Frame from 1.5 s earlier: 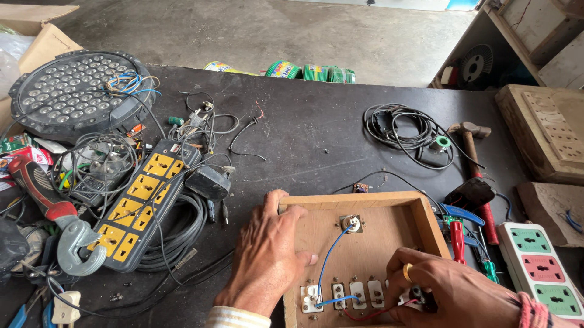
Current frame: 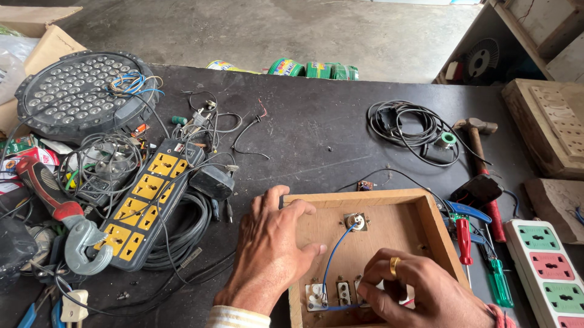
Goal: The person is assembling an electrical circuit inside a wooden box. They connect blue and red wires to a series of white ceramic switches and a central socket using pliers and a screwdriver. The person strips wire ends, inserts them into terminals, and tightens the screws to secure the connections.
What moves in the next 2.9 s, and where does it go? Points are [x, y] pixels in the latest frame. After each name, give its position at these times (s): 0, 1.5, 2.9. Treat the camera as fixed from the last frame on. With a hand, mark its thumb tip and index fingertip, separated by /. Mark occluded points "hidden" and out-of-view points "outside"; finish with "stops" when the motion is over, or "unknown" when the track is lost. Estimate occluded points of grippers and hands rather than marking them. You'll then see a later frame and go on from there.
short red wire: [383, 310] [419, 301] [419, 301]
left hand: [322, 254]/[311, 209] [301, 226]/[301, 201] [313, 229]/[301, 204]
right hand: [366, 297]/[364, 294] [511, 228]/[509, 219] [552, 209]/[549, 203]

